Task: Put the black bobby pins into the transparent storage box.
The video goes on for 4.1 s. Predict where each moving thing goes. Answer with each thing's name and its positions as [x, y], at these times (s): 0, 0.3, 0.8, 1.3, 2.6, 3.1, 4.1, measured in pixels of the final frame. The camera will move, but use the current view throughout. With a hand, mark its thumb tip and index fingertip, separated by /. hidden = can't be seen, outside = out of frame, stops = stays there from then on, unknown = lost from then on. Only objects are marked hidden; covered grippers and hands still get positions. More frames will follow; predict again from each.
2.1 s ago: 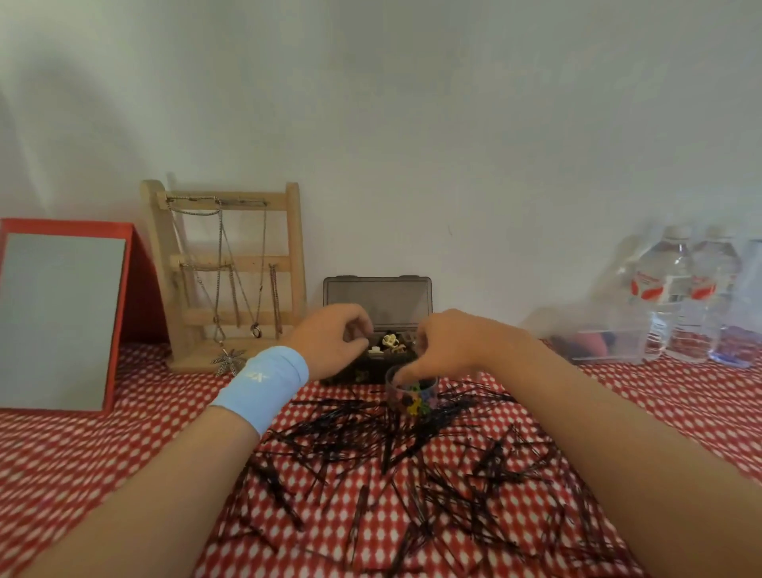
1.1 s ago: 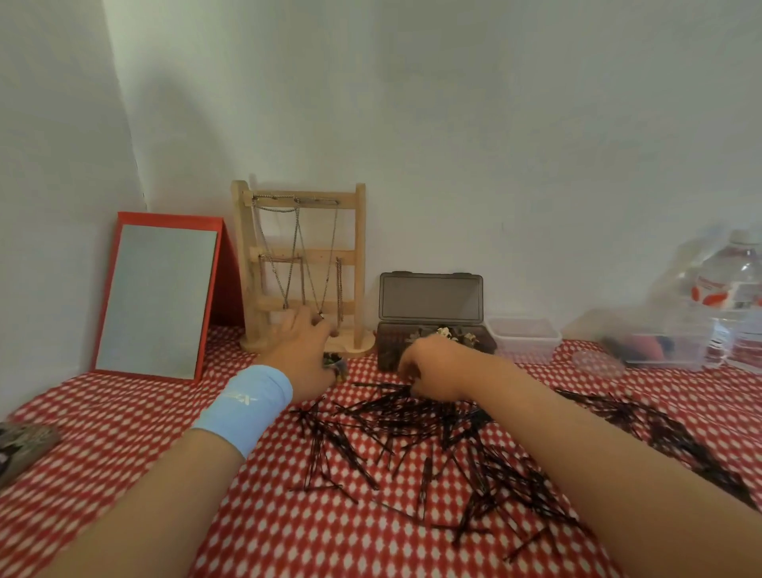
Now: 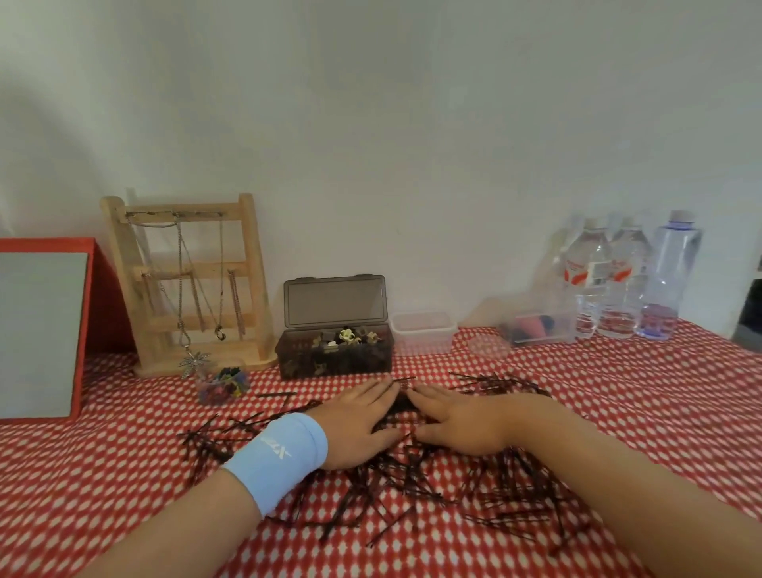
transparent storage box with hinged lid: [423, 334] [423, 334] [423, 334] [423, 334] [425, 318] [431, 322] [427, 342]
left hand: [402, 426]/[399, 378] [425, 429]/[422, 384] [408, 432]/[392, 388] [443, 399]/[440, 375] [417, 306]/[404, 294] [420, 348]/[417, 284] [423, 332]/[419, 339]
right hand: [411, 430]/[406, 387] [455, 390]/[463, 362] [411, 408]/[406, 375] [449, 395]/[447, 394] [445, 295]/[435, 291] [445, 287]/[444, 290] [427, 325]/[423, 289]

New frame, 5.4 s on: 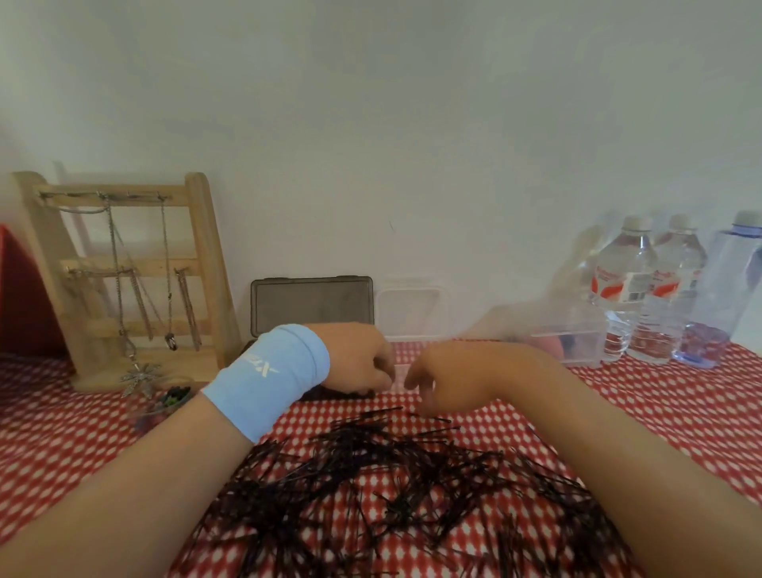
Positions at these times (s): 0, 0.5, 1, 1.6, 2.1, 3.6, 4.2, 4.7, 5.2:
bunch of black bobby pins: hidden [370, 445] [360, 440] [355, 438] [348, 432] [375, 393] [382, 393] [407, 388] [406, 386]
left hand: [392, 379]/[392, 387] [372, 450]/[375, 418] [356, 466]/[347, 429] [343, 444]/[322, 436] [338, 447]/[319, 430] [366, 353]/[382, 345] [350, 335]/[361, 339] [366, 372]/[370, 383] [344, 338]/[349, 359]
right hand: [416, 409]/[404, 387] [383, 445]/[384, 433] [360, 465]/[357, 419] [360, 444]/[350, 421] [357, 432]/[344, 417] [361, 373]/[345, 395] [365, 384]/[362, 398] [386, 375]/[378, 390] [384, 373]/[387, 384]

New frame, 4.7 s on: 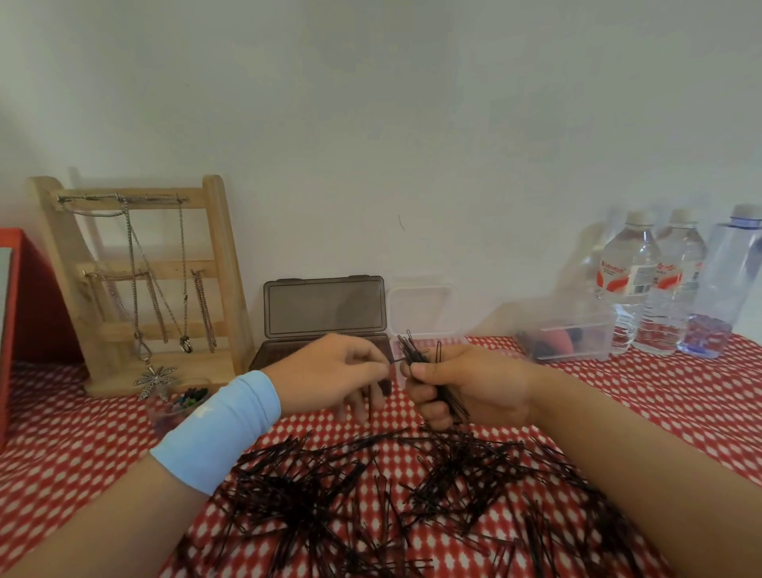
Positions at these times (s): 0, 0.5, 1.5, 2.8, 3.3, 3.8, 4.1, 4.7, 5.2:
bunch of black bobby pins: [433, 378] [431, 376] [417, 371] [448, 324] [453, 312] [430, 363] [437, 376] stops
left hand: [388, 366]/[391, 377] [365, 333]/[371, 353] [412, 349]/[426, 307] [391, 319]/[447, 364] [397, 329]/[412, 355] [397, 313]/[405, 309] [423, 347]/[423, 345] [435, 386]/[437, 382] [423, 405]/[453, 403]
right hand: [408, 368]/[403, 382] [406, 367]/[410, 376] [388, 355]/[394, 378] [435, 301]/[426, 302] [435, 299]/[428, 306] [419, 354]/[411, 349] [434, 326]/[419, 330] [497, 365]/[493, 372] [534, 430]/[511, 424]

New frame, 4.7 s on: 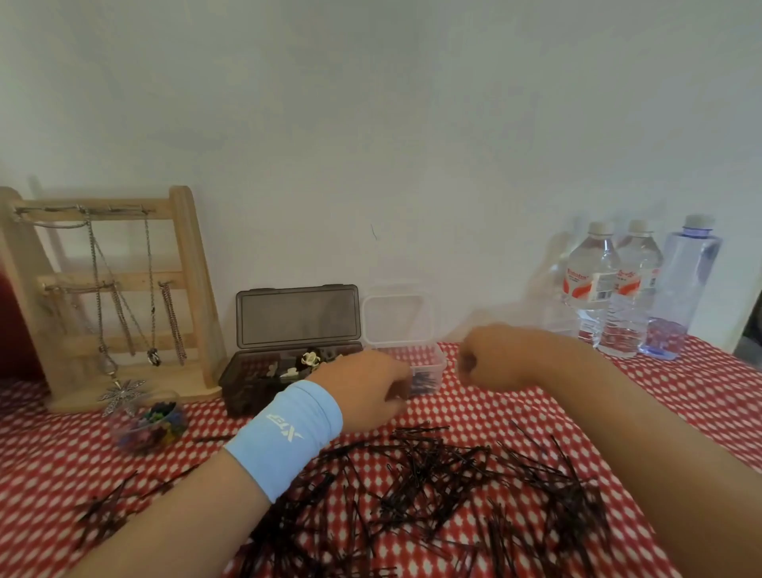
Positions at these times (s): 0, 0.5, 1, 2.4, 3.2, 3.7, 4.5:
pile of black bobby pins: [375, 495] [375, 495] [402, 516] [324, 513] [345, 554] [316, 555] [321, 522]
bunch of black bobby pins: hidden hidden hidden hidden [439, 489] [412, 474] [396, 452]
left hand: [406, 394]/[409, 391] [395, 413]/[424, 411] [466, 462]/[459, 430] outside outside/[426, 501] outside/[404, 507] [388, 479]/[392, 427]
right hand: [466, 372]/[463, 380] [500, 436]/[479, 431] [545, 465]/[540, 464] outside/[598, 567] [475, 514]/[453, 431] [431, 470]/[403, 425] [420, 467]/[395, 420]

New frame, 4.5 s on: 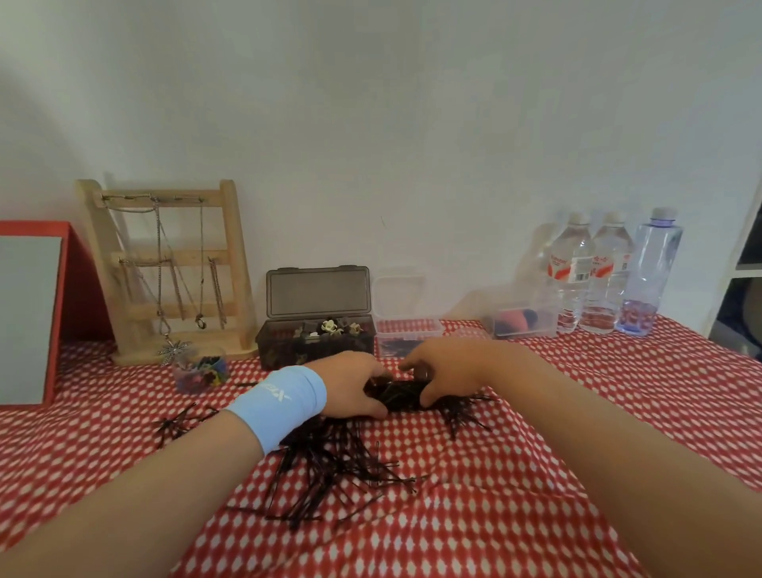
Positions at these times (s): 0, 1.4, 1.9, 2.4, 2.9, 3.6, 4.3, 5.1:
pile of black bobby pins: [339, 441] [345, 424] stops
bunch of black bobby pins: [399, 392] [422, 354] [404, 351] [414, 346] [400, 363] [405, 365] [414, 319] [417, 314]
left hand: [393, 409]/[396, 375] [377, 377]/[382, 378] [378, 331]/[379, 314] [370, 323]/[376, 311] [388, 326]/[402, 309] [402, 321]/[416, 322] [406, 348]/[414, 364] [427, 357]/[420, 360]
right hand: [418, 402]/[399, 370] [410, 350]/[401, 359] [393, 352]/[376, 341] [405, 342]/[379, 337] [381, 355]/[383, 373] [384, 359]/[381, 369] [408, 300]/[397, 292] [411, 293]/[403, 284]

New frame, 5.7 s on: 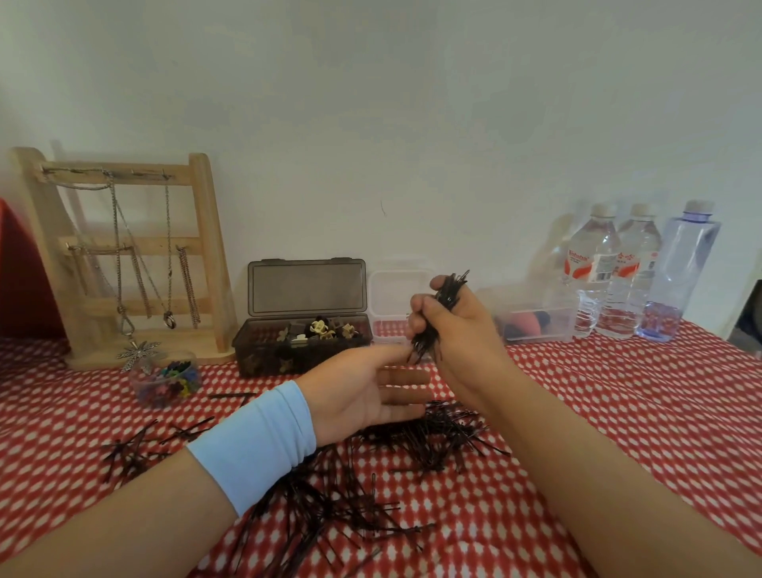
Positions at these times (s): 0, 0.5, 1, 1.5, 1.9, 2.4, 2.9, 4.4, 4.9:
bunch of black bobby pins: [437, 316] [433, 316] [429, 329] [449, 314] [426, 313] [435, 308] [424, 314] [410, 346] [410, 346]
left hand: [413, 346]/[429, 365] [397, 331]/[421, 339] [390, 372]/[400, 393] [398, 365]/[401, 373] [437, 356]/[440, 368] [406, 342]/[401, 363] [380, 308]/[427, 328] [397, 322]/[396, 327] [381, 292]/[396, 289]
right hand: [421, 301]/[423, 282] [421, 295]/[414, 286] [418, 306]/[404, 302] [441, 290]/[439, 288] [410, 296]/[410, 291] [420, 289]/[422, 279] [409, 301]/[394, 280] [409, 324]/[395, 317] [409, 295]/[410, 295]

